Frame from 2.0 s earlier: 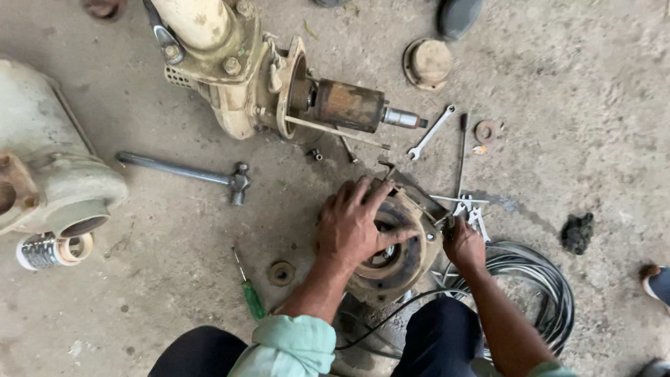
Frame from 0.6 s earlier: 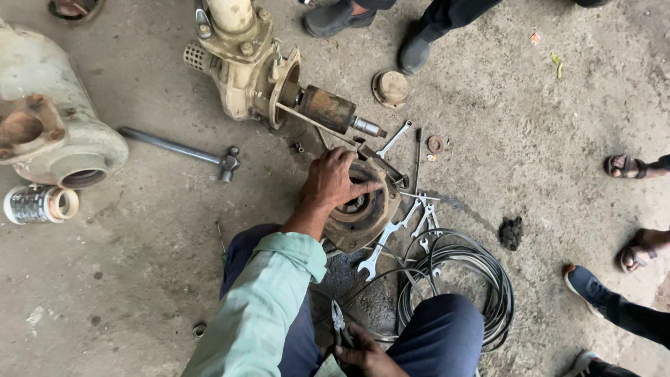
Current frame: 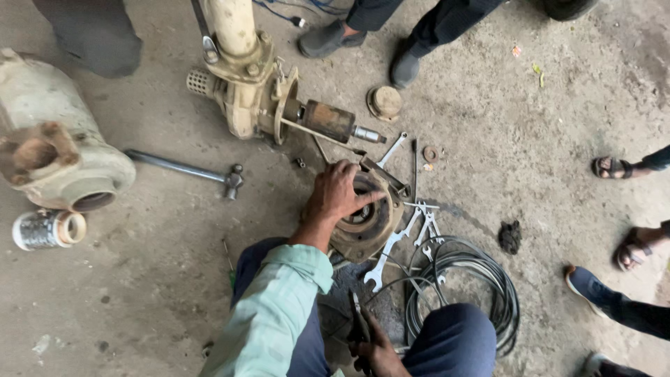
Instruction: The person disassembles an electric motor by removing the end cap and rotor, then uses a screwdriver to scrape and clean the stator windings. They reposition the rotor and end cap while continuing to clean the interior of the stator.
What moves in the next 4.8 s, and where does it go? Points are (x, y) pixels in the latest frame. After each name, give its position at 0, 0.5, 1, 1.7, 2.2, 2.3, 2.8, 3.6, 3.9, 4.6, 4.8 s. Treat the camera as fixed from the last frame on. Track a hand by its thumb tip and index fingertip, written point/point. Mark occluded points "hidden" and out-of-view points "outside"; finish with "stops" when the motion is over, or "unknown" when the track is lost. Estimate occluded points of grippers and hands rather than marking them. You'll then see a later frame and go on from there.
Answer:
dark-handled pliers: (360, 320) (357, 311) (361, 301) (325, 350) (313, 350) (310, 349) (332, 345) (399, 290) (403, 288) (389, 289) (385, 290)
flat off-white power cable: (335, 262) (335, 262) (335, 262) (335, 262) (335, 262) (322, 270) (332, 287) (403, 345) (381, 356) (362, 361) (360, 362)
left hand: (381, 196)/(354, 165) (367, 179)/(349, 164) (359, 175)/(345, 166) (342, 189)/(332, 182) (294, 315)/(292, 312) (278, 314)/(275, 312) (298, 357)/(295, 357) (352, 369)/(355, 349) (349, 376)/(343, 361) (345, 375)/(338, 357) (346, 358)/(342, 340)
right hand: (354, 342)/(361, 309) (351, 327)/(349, 331) (355, 328)/(357, 313) (335, 372)/(340, 360) (325, 371)/(329, 356) (325, 371)/(329, 358) (344, 362)/(349, 353) (390, 304)/(391, 304) (393, 303)/(396, 306) (380, 303)/(385, 309) (377, 303)/(384, 306)

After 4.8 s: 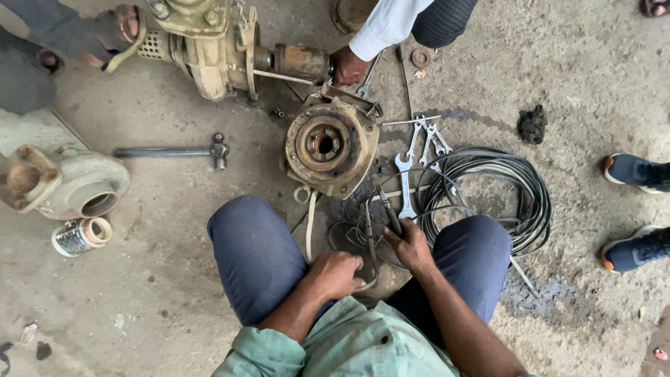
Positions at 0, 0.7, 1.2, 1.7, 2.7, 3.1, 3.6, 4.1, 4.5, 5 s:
dark-handled pliers: (392, 216) (395, 219) (395, 220) (388, 228) (386, 230) (385, 232) (383, 234) (385, 236) (397, 216) (395, 217)
flat off-white power cable: (363, 287) (362, 285) (346, 289) stops
left hand: (362, 285)/(357, 270) (375, 238)/(368, 224) (364, 191)/(332, 140) (363, 187)/(328, 134) (366, 188)/(332, 137) (366, 187)/(333, 137) (367, 188)/(333, 137) (366, 187)/(333, 137) (366, 179)/(332, 145) (362, 177)/(332, 147)
right hand: (385, 230)/(394, 231) (390, 233)/(397, 233) (390, 232)/(397, 231) (381, 235)/(390, 234) (382, 240)/(391, 236) (381, 243)/(391, 239) (380, 244)/(389, 241) (382, 243)/(390, 240) (390, 229)/(399, 230) (386, 232)/(389, 231)

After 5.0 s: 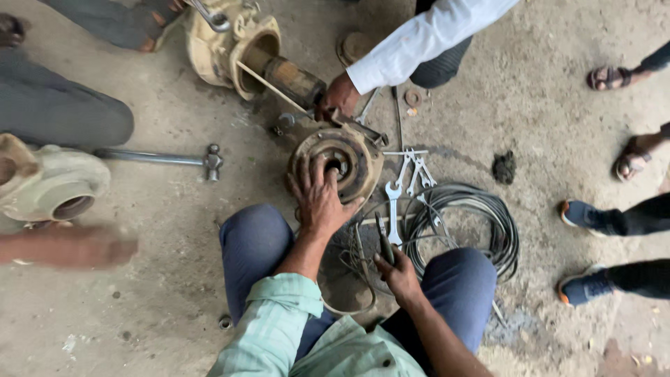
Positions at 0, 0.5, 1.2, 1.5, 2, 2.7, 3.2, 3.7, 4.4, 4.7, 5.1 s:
dark-handled pliers: (384, 243) (394, 220) (361, 264) (354, 285) (385, 278) hidden hidden hidden (398, 268) stops
flat off-white power cable: (351, 312) (351, 312) (351, 312) (351, 312) (351, 312) (351, 312) (409, 229) (411, 225) (296, 281) stops
left hand: (360, 201)/(334, 170) (352, 203)/(327, 171) (335, 162)/(309, 134) (356, 196)/(338, 140) (345, 194)/(337, 135) (348, 197)/(341, 143) (349, 197)/(340, 150) (353, 198)/(342, 150) (339, 159)/(321, 134) (319, 146)/(309, 144) (288, 105)/(290, 116)
right hand: (375, 257)/(378, 256) (374, 241)/(374, 238) (359, 275)/(366, 272) (350, 301)/(352, 294) (369, 283)/(373, 293) (343, 320)/(348, 319) (378, 271)/(396, 266) (427, 235)/(432, 231) (404, 162)/(398, 165) (359, 168)/(369, 171) (349, 193)/(373, 177)

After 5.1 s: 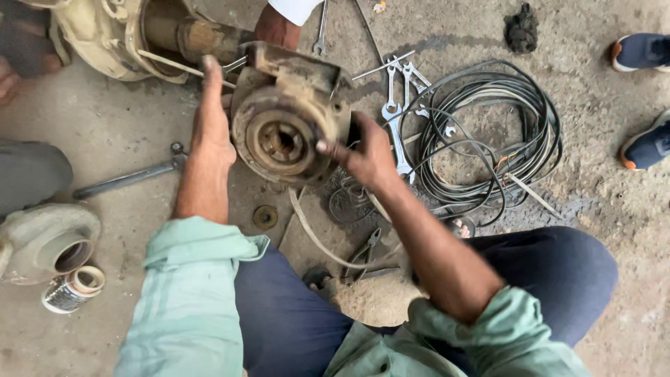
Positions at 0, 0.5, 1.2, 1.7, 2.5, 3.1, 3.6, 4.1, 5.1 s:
dark-handled pliers: (363, 252) (363, 252) (363, 252) (328, 235) (165, 215) outside (103, 270) (102, 233) (119, 182)
rusty round motor end cap: (290, 124) (231, 201) (217, 193) (214, 180) (203, 176) (206, 174) (219, 164) (220, 166) (207, 147)
left hand: (207, 71)/(227, 80) (147, 173)/(190, 166) (146, 191)/(136, 182) (154, 178)/(124, 151) (128, 164)/(129, 146) (200, 188)/(160, 166) (231, 194)/(193, 158) (196, 179)/(176, 161) (295, 150)/(257, 120)
right hand: (315, 151)/(343, 117) (278, 243)/(269, 222) (360, 210)/(368, 216) (348, 259)/(375, 247) (348, 216)/(346, 218) (302, 177)/(300, 188) (309, 173)/(316, 180) (308, 195)/(322, 189) (347, 170)/(339, 147)

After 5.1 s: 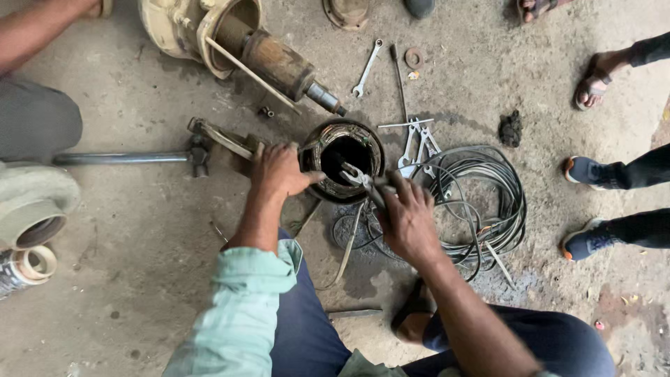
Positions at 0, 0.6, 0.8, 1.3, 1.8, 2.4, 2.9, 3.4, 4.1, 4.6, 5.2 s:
dark-handled pliers: (368, 185) (353, 126) (356, 139) (369, 115) (356, 139) (357, 150) (322, 233) (359, 155) (339, 174) (338, 183) (341, 173)
rusty round motor end cap: (239, 150) (248, 144) (259, 148) stops
left hand: (325, 176)/(292, 138) (329, 170)/(304, 152) (331, 171)/(308, 150) (321, 146)/(313, 138) (324, 138)/(314, 130) (330, 133)/(324, 129) (322, 130)/(314, 125) (322, 136)/(315, 132) (325, 131)/(318, 127) (323, 137)/(316, 134) (321, 135)/(314, 128)
right hand: (380, 208)/(376, 185) (362, 155)/(361, 126) (368, 156)/(368, 126) (399, 121)/(384, 94) (383, 153)/(392, 125) (383, 163)/(374, 149) (334, 260)/(325, 251) (381, 174)/(382, 150) (352, 205)/(347, 194) (356, 202)/(338, 192) (358, 187)/(342, 185)

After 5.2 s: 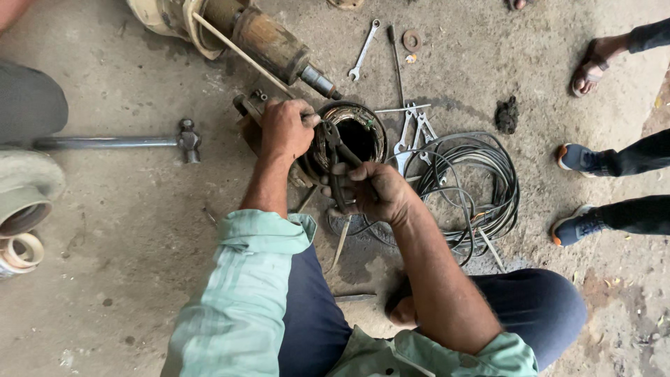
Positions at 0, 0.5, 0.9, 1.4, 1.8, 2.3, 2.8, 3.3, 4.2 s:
dark-handled pliers: (338, 159) (336, 152) (347, 139) (341, 167) (334, 159) (340, 144) (334, 157) (358, 132) (340, 157)
right hand: (355, 174)/(338, 171) (341, 180)/(337, 158) (368, 151)/(367, 149) (343, 200)/(333, 188) (347, 171)/(331, 173) (338, 161)/(351, 163) (331, 194)/(337, 194) (373, 157)/(377, 140) (342, 182)/(334, 169)

